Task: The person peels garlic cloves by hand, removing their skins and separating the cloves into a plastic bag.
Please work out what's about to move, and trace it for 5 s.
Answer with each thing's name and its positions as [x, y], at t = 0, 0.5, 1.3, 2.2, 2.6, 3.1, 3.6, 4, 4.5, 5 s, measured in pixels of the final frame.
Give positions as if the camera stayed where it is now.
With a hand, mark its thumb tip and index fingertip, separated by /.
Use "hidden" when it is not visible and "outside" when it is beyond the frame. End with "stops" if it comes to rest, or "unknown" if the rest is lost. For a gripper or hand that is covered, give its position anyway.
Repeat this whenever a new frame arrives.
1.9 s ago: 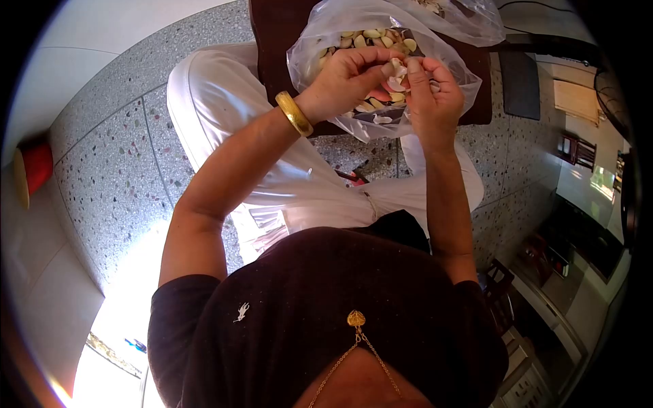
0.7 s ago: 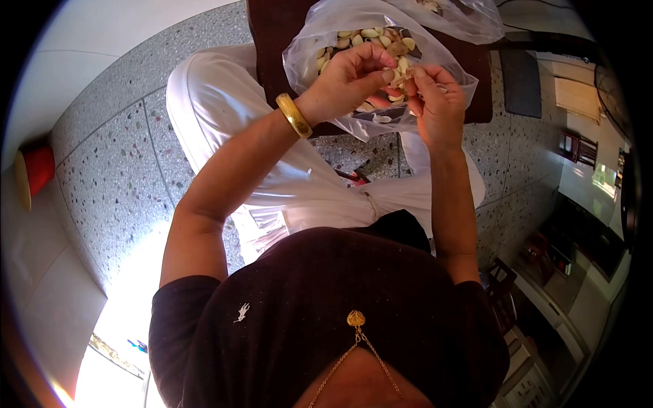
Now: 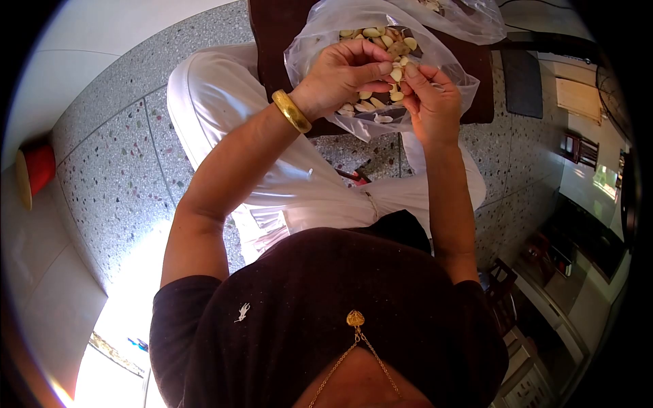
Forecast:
left hand: [385, 65]/[389, 60] [393, 90]/[391, 73] [373, 25]/[384, 30] [366, 21]/[376, 16] [382, 71]/[396, 54] [387, 70]/[392, 64] [387, 73]/[388, 63] [385, 72]/[384, 65] [388, 70]/[391, 64] [389, 72]/[396, 64]
right hand: [414, 68]/[409, 68] [409, 68]/[403, 67] [391, 71]/[392, 75] [374, 54]/[366, 43] [404, 54]/[400, 58] [416, 60]/[405, 66] [400, 68]/[401, 64] [399, 67]/[398, 65] [399, 65]/[397, 63] [404, 68]/[401, 66]

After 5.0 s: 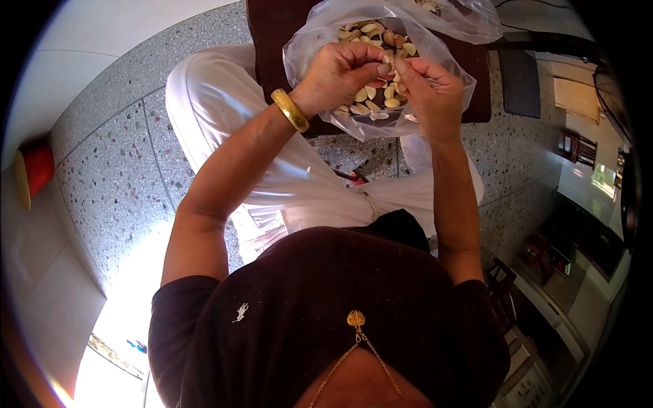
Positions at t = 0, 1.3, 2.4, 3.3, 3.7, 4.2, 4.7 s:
left hand: [385, 69]/[392, 62] [388, 70]/[399, 64] [392, 92]/[390, 77] [389, 85]/[393, 74] [384, 63]/[396, 61] [382, 60]/[395, 65] [382, 61]/[391, 75]
right hand: [400, 65]/[397, 63] [404, 66]/[405, 65] [399, 74]/[395, 77] [408, 74]/[402, 76] [436, 65]/[435, 62] [398, 76]/[397, 75] [395, 78]/[400, 83]

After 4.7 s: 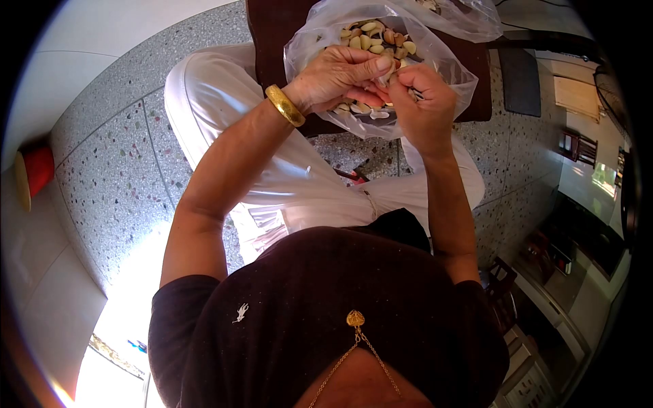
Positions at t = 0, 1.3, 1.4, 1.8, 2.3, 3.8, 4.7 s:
left hand: [383, 60]/[391, 74] [384, 62]/[388, 67] [383, 61]/[388, 68] [382, 60]/[387, 68] [388, 69]/[393, 68] [390, 75]/[396, 68] [384, 68]/[392, 64]
right hand: [395, 77]/[400, 82] [400, 75]/[397, 68] [402, 75]/[398, 69] [403, 78]/[399, 72] [405, 78]/[401, 76] [403, 68]/[403, 62] [415, 68]/[411, 67]

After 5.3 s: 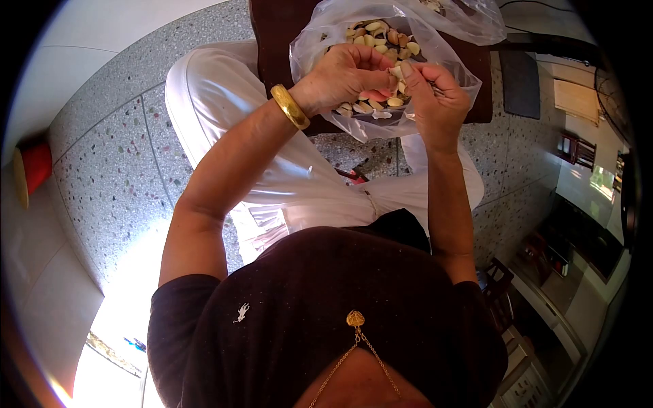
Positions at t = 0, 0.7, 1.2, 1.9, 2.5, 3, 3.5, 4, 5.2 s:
left hand: [393, 80]/[391, 71] [390, 72]/[394, 76] [392, 71]/[395, 79] [385, 65]/[391, 67] [390, 64]/[396, 73] [392, 75]/[398, 73] [393, 75]/[397, 76] [391, 76]/[393, 80] [384, 75]/[386, 77]
right hand: [408, 71]/[411, 71] [422, 67]/[425, 75] [414, 70]/[415, 72] [413, 74]/[411, 70] [417, 71]/[411, 63] [419, 71]/[415, 63] [407, 71]/[408, 73] [404, 66]/[404, 67] [404, 62]/[400, 66]

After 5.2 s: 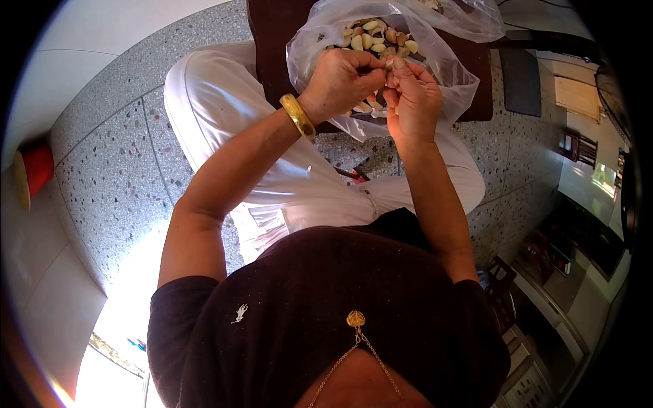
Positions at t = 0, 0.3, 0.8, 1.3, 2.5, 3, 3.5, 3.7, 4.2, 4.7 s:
garlic clove: [391, 64] [395, 64] [397, 62] [402, 58] [390, 65] [391, 69] [389, 67] [391, 65] [391, 58] [389, 58]
left hand: [382, 74]/[383, 75] [385, 70]/[387, 69] [393, 62]/[390, 61] [378, 46]/[381, 42] [384, 66]/[384, 60] [386, 68]/[386, 66] [385, 66]/[383, 63] [383, 64]/[382, 61] [382, 52]/[379, 50] [375, 48]/[382, 58]
right hand: [401, 61]/[397, 64] [409, 60]/[406, 63] [404, 63]/[400, 63] [404, 66]/[399, 68] [395, 73]/[393, 73] [401, 81]/[398, 81] [397, 78]/[392, 74] [399, 76]/[395, 73] [405, 67]/[404, 70] [398, 70]/[399, 72]

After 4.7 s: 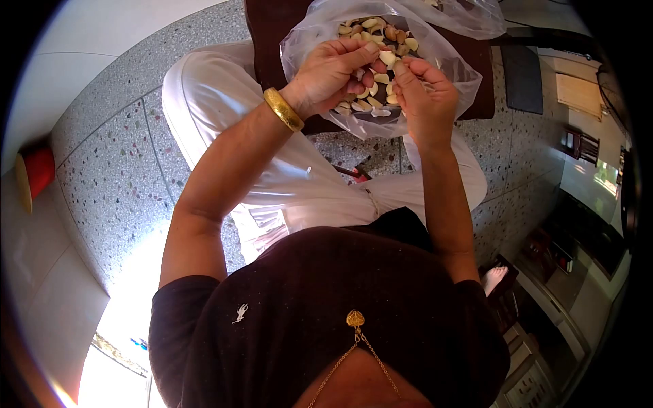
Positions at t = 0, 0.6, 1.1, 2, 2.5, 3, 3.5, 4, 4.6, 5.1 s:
bunch of papery garlic skins: [360, 74] [364, 79] [364, 85] [373, 74] [378, 68] [389, 69] [422, 80] [460, 73] outside hidden
left hand: [374, 47]/[381, 57] [383, 56]/[399, 56] [386, 65]/[402, 58] [381, 65]/[378, 66] [367, 43]/[392, 49] [376, 52]/[401, 51] [378, 48]/[385, 39] [400, 75]/[399, 48] [395, 81]/[396, 69] [362, 20]/[379, 27]
right hand: [398, 69]/[398, 71] [408, 75]/[407, 74] [423, 70]/[418, 68] [416, 69]/[416, 68] [409, 68]/[408, 68] [394, 73]/[398, 60] [423, 53]/[413, 56] [454, 33]/[450, 44] outside outside

